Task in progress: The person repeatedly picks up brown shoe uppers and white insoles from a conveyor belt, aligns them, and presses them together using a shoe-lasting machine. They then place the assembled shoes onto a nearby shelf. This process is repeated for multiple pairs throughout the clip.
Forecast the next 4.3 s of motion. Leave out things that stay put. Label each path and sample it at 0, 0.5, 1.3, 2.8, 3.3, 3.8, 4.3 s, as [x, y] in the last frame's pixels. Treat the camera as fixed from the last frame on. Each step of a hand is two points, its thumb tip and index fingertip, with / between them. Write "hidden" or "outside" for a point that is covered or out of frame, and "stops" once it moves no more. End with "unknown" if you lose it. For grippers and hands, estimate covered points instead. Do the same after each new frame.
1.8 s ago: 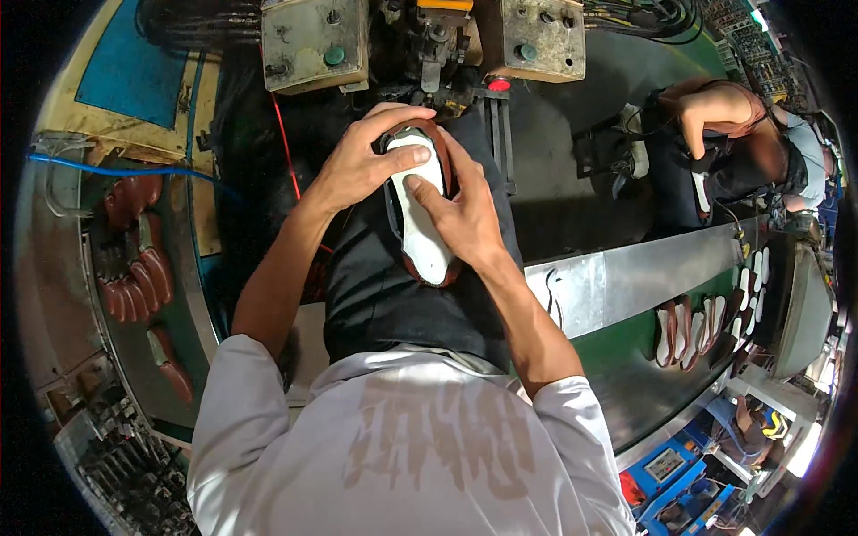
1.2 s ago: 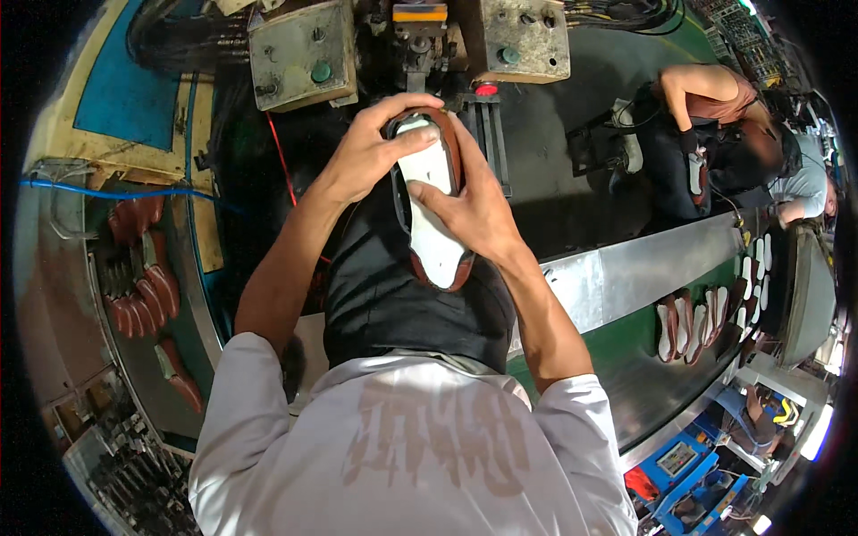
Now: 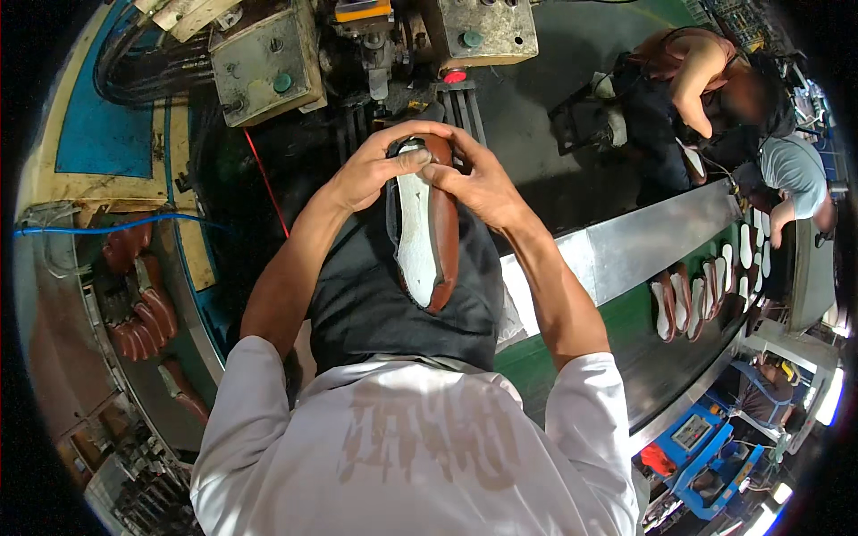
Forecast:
brown leather shoe with white insole: [425, 221] [437, 221] [426, 222] [442, 210] [448, 125] outside outside
left hand: [431, 158]/[446, 133] [403, 143]/[423, 123] [406, 166]/[420, 134] [435, 243]/[425, 203] [373, 211]/[394, 188] [345, 249]/[350, 237] [363, 223]/[369, 210]
right hand: [424, 172]/[428, 135] [428, 174]/[435, 137] [444, 166]/[435, 132] [437, 288]/[454, 222] [457, 225]/[456, 158] outside [339, 22]/outside

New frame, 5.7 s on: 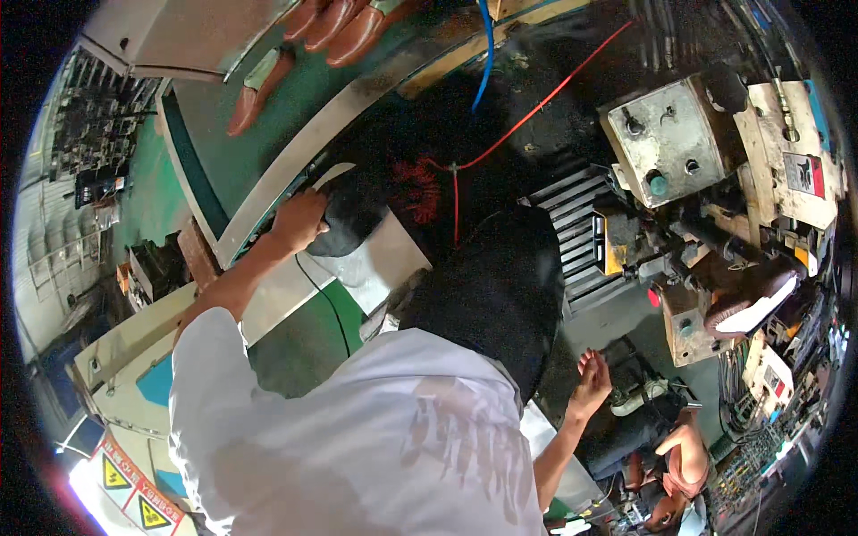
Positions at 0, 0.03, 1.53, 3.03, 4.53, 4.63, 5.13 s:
left hand: [325, 225]/[320, 205] [325, 225]/[321, 204] [498, 168]/[499, 136] [569, 179]/[561, 149] [351, 217]/[351, 199] [334, 220]/[336, 200] [300, 224]/[294, 215]

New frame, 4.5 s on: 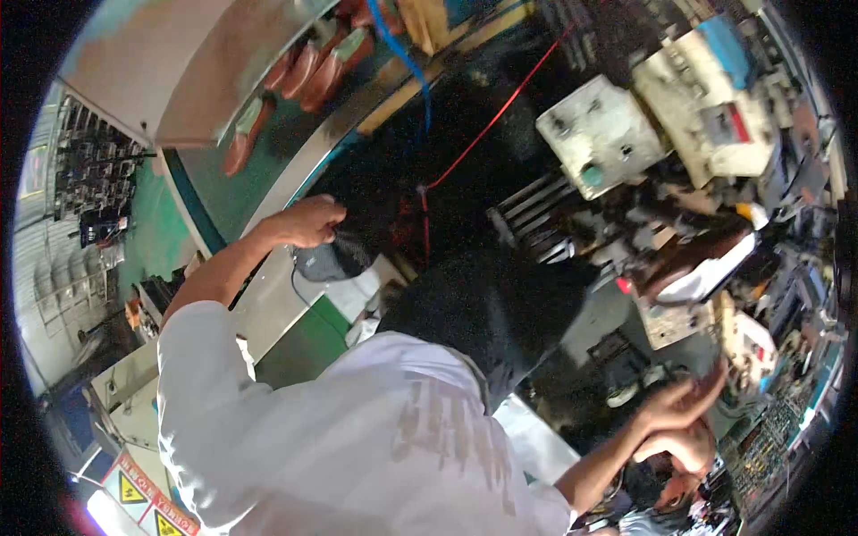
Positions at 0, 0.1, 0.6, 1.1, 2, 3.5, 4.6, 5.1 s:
brown leather shoe with white insole: [700, 265] [700, 265] [700, 265] [700, 265] [700, 265] [720, 255] [730, 248] [760, 219]
left hand: [328, 240]/[326, 226] [316, 245]/[316, 228] [291, 253]/[285, 245] [275, 235]/[273, 226] [497, 294]/[500, 288] [700, 213]/[702, 193] [617, 48]/[622, 38] [607, 40]/[602, 32]
right hand: [701, 375]/[726, 366] [648, 356]/[677, 341] [584, 359]/[611, 346] [651, 317]/[687, 329] [618, 246]/[640, 248] [667, 249]/[706, 244] [678, 240]/[711, 232] [730, 210]/[752, 203]

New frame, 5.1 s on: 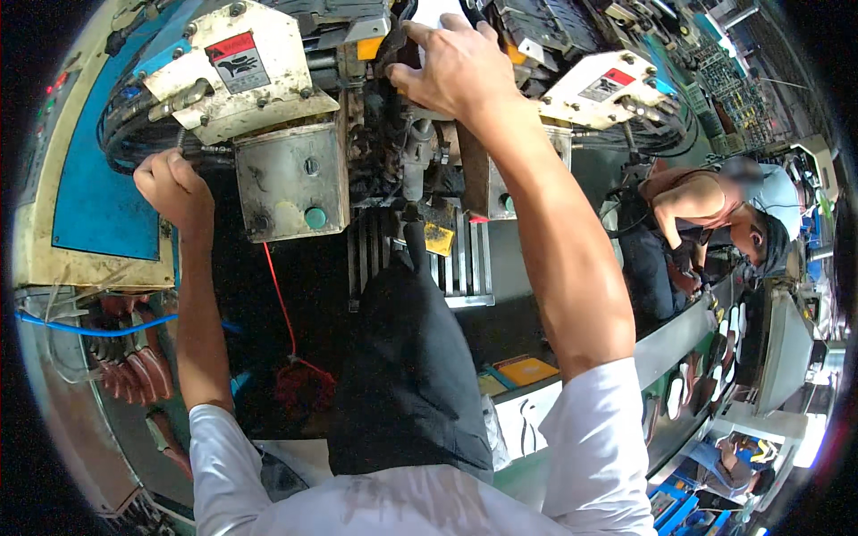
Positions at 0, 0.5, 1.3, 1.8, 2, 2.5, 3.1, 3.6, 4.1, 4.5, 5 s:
brown leather shoe with white insole: [434, 24] outside [441, 38] [441, 38] [441, 38] [441, 38] [441, 38] [441, 38] [441, 38] [441, 38] [442, 116]
left hand: [175, 155]/[174, 150] [175, 154]/[176, 148] [171, 151]/[168, 146] [169, 155]/[167, 149] [169, 156]/[167, 148] [168, 156]/[168, 150] [168, 158]/[167, 149] [168, 157]/[164, 147] [175, 152]/[172, 146] [212, 173]/[201, 148] [412, 82]/[427, 94]
right hand: [397, 69]/[411, 29] [401, 45]/[419, 24] [411, 295]/[422, 275] [399, 294]/[410, 276] [398, 295]/[409, 278] [402, 294]/[411, 278] [407, 291]/[416, 276] [405, 290]/[415, 281] [415, 287]/[427, 277] [430, 283]/[442, 275] [426, 283]/[438, 279]

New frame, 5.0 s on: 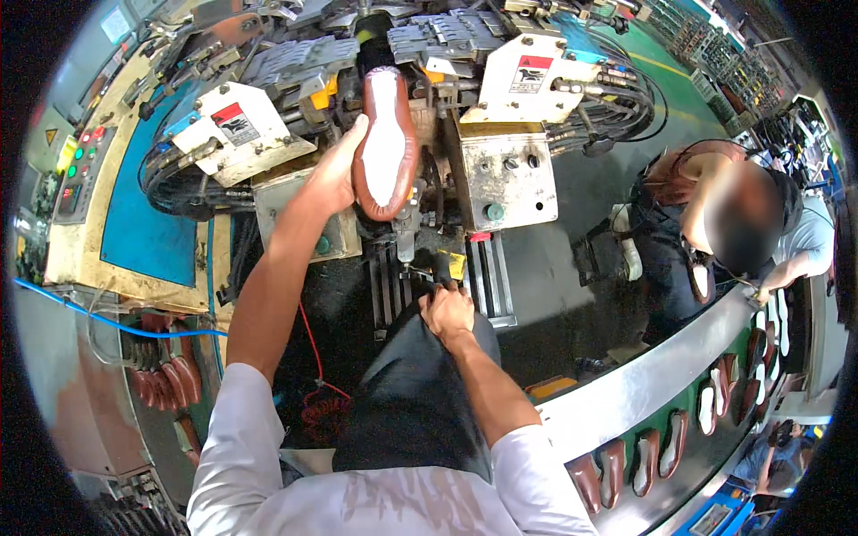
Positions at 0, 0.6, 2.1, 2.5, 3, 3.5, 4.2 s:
brown leather shoe with white insole: [385, 142] [407, 287] [434, 397] [394, 407] [385, 404] [379, 401] [425, 469]
metal lasting pliers: hidden hidden [468, 398] [435, 404] [467, 327] [444, 363] [547, 445]
left hand: [365, 121]/[385, 128] [386, 274]/[384, 220] [409, 400]/[406, 358] [417, 428]/[394, 369] [403, 400]/[394, 366] [411, 406]/[392, 366] [419, 446]/[415, 423]
right hand: [425, 298]/[438, 296] [456, 272]/[440, 247] [468, 413]/[469, 404] [451, 422]/[457, 413] [462, 351]/[474, 340] [467, 378]/[472, 365] [504, 430]/[495, 376]

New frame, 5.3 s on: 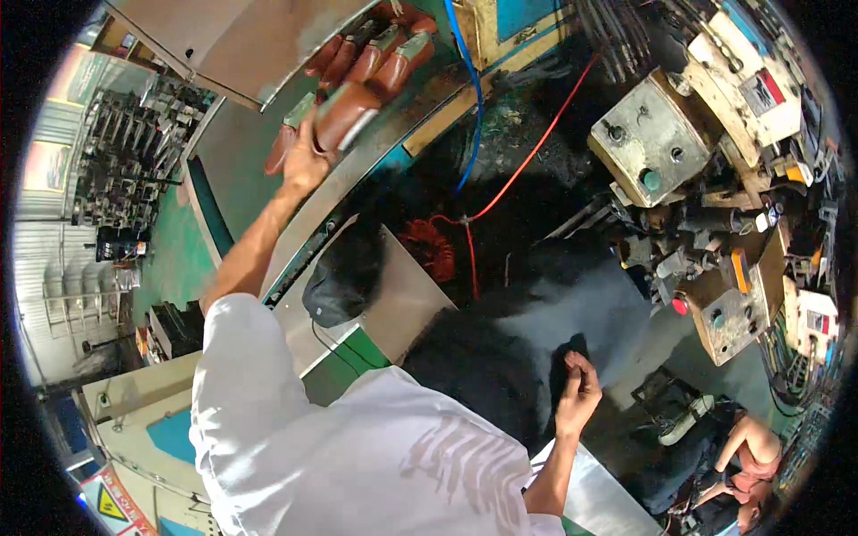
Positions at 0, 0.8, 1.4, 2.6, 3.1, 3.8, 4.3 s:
brown leather shoe with white insole: [343, 118] [305, 113] [294, 125] stops
brown leather shoe with white insole: hidden hidden hidden [498, 487] [586, 376] [579, 386] [627, 370]
left hand: [336, 155]/[317, 108] [286, 151]/[302, 117] [485, 231]/[504, 217] [582, 464]/[595, 467] [647, 343]/[666, 347] [586, 428]/[643, 422] [618, 443]/[697, 392]
right hand: [577, 366]/[572, 357] [641, 413]/[640, 407] [531, 490]/[545, 491] [512, 496]/[509, 494] [586, 386]/[610, 379] [571, 372]/[628, 388] [595, 389]/[657, 384]

